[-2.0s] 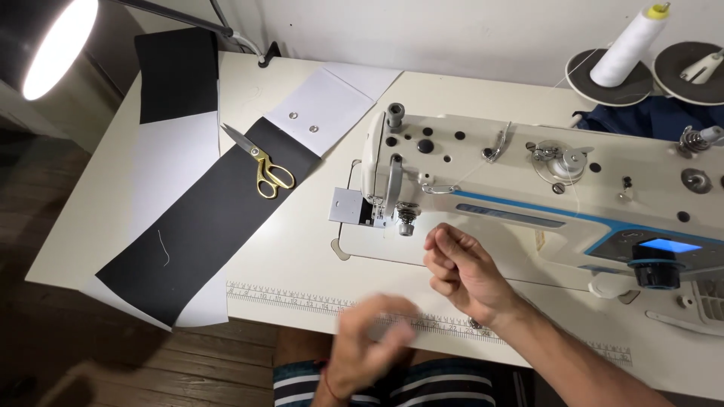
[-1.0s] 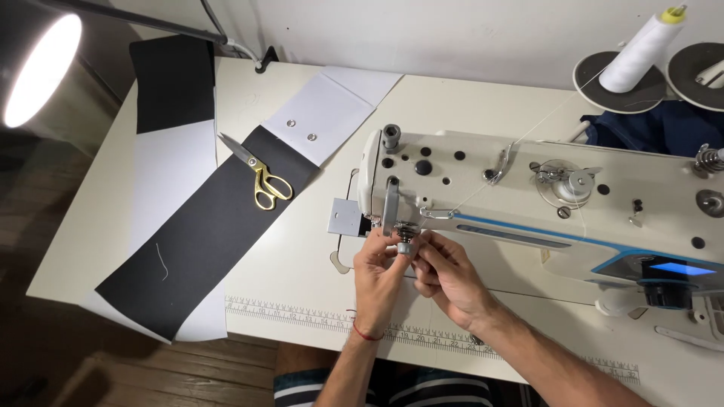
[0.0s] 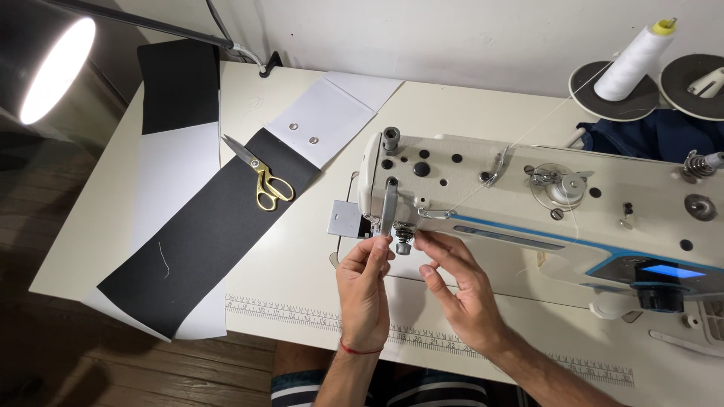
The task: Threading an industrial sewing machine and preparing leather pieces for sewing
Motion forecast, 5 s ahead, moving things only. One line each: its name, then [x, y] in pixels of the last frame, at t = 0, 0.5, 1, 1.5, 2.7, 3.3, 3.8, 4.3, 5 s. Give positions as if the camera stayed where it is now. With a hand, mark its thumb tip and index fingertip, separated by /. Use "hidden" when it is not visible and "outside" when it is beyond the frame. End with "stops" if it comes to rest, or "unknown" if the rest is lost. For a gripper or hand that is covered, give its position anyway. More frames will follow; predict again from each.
white sewing thread: [398, 235] [416, 242] [393, 233] [365, 238] [377, 237] [376, 240] [376, 242] [385, 259] [384, 261]
left hand: [383, 242]/[390, 242] [417, 249]/[420, 248] [384, 234]/[384, 233] [357, 245]/[362, 241] [370, 245]/[374, 240] [370, 246]/[373, 242] [370, 250]/[374, 244] [379, 265]/[381, 263] [370, 290]/[367, 293]
right hand: [424, 269]/[416, 238] [429, 275]/[409, 249] [424, 277]/[413, 237] [605, 203]/[599, 178] [559, 198]/[568, 164] [563, 195]/[584, 167] [581, 194]/[625, 143] [424, 271]/[431, 266] [396, 223]/[401, 238]

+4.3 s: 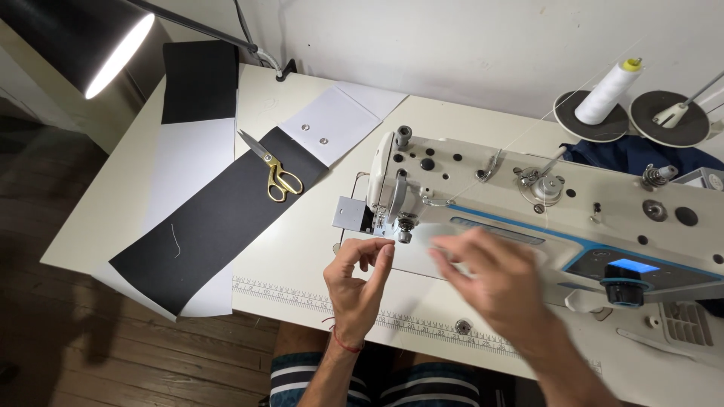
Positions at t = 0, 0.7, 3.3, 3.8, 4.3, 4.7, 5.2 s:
white sewing thread: [395, 242] [395, 242] hidden [429, 223] [408, 205] [403, 203] [394, 191]
left hand: [388, 248]/[390, 246] [382, 265]/[379, 268] [327, 295]/[312, 286] [324, 295]/[315, 272] [322, 286]/[314, 262] [329, 263]/[322, 246] [388, 202]/[386, 195]
right hand: [431, 250]/[437, 246] [406, 210]/[410, 224] unknown

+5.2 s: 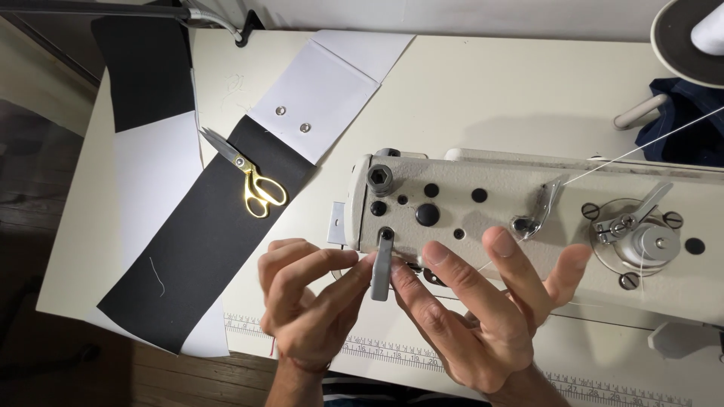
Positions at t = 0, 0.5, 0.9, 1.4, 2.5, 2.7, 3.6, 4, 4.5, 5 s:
white sewing thread: [379, 256] [339, 257] [307, 293] [302, 285] [384, 280] [388, 284] [383, 266] [370, 261] [389, 255] [378, 269]
left hand: [375, 265]/[370, 260] [301, 277]/[298, 286] [251, 306]/[250, 307] [275, 296]/[278, 292] [362, 288]/[373, 289] [362, 289]/[373, 290] [381, 245]/[383, 271] [347, 242]/[355, 267] [381, 252]/[366, 284] [371, 279]/[367, 291]
right hand: [395, 262]/[420, 303] [463, 321]/[474, 318] [585, 392]/[586, 357] [409, 318]/[432, 301] [408, 269]/[411, 280] [427, 275]/[426, 286] [389, 303]/[393, 304] [390, 280]/[386, 285] [392, 270]/[388, 262] [387, 264]/[383, 265]

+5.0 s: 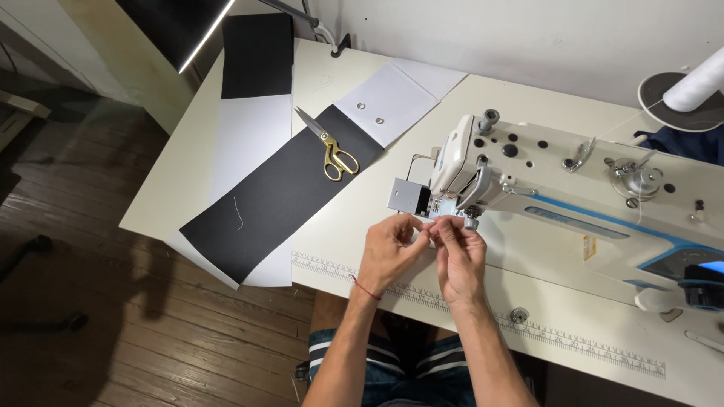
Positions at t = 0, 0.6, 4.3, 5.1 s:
white sewing thread: [433, 224] [438, 210] hidden [460, 192]
left hand: [428, 231]/[421, 242] [432, 207]/[431, 206] [407, 206]/[415, 207] [450, 189]/[447, 186]
right hand: [442, 221]/[437, 222] [436, 211]/[440, 215] [434, 197]/[441, 193] [465, 200]/[466, 202]

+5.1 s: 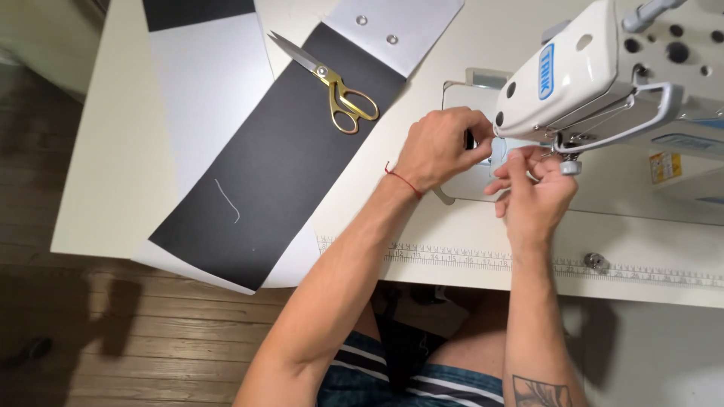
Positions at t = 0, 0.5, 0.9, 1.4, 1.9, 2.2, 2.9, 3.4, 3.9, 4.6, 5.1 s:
white sewing thread: [503, 145] [496, 144] [496, 145] [496, 140] [491, 141] [490, 145] [480, 168] [480, 171] [494, 148] [497, 145] [498, 144]
left hand: [490, 143]/[485, 139] [479, 142]/[482, 140] [477, 143]/[484, 139] [481, 137]/[487, 136] [478, 144]/[478, 146] [479, 147]/[477, 148] [478, 175]/[472, 179] [475, 172]/[470, 170] [477, 123]/[470, 129] [476, 127]/[468, 135] [473, 139]/[477, 135]
right hand: [511, 155]/[512, 157] [497, 148]/[497, 155] [500, 149]/[499, 155] [497, 142]/[496, 146] [518, 153]/[523, 141] [529, 169]/[536, 156] [493, 192]/[485, 173] [487, 169]/[487, 169] [510, 157]/[505, 161] stops

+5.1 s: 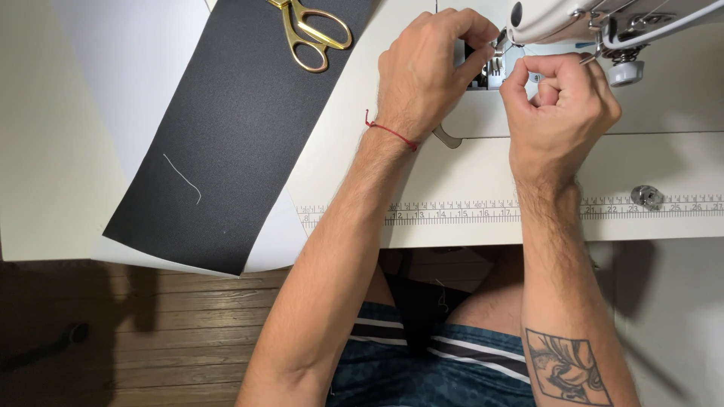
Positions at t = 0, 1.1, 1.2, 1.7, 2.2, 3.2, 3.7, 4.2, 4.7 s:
white sewing thread: [517, 55] [514, 50] [511, 53] [509, 55] [495, 127] [501, 105] [493, 101] [506, 111] [500, 91]
left hand: [482, 53]/[487, 46] [501, 45]/[498, 49] [502, 48]/[497, 52] [503, 55]/[494, 56] [501, 135]/[480, 126] [509, 135]/[501, 68] [472, 73]/[464, 76] [524, 149]/[519, 136] [494, 86]/[484, 82]
right hand: [535, 73]/[533, 79] [525, 56]/[528, 68] [524, 55]/[528, 68] [521, 61]/[528, 56] [481, 112]/[494, 120] [506, 120]/[514, 105] [500, 115]/[507, 110] [503, 128]/[501, 128] [507, 104]/[515, 98]

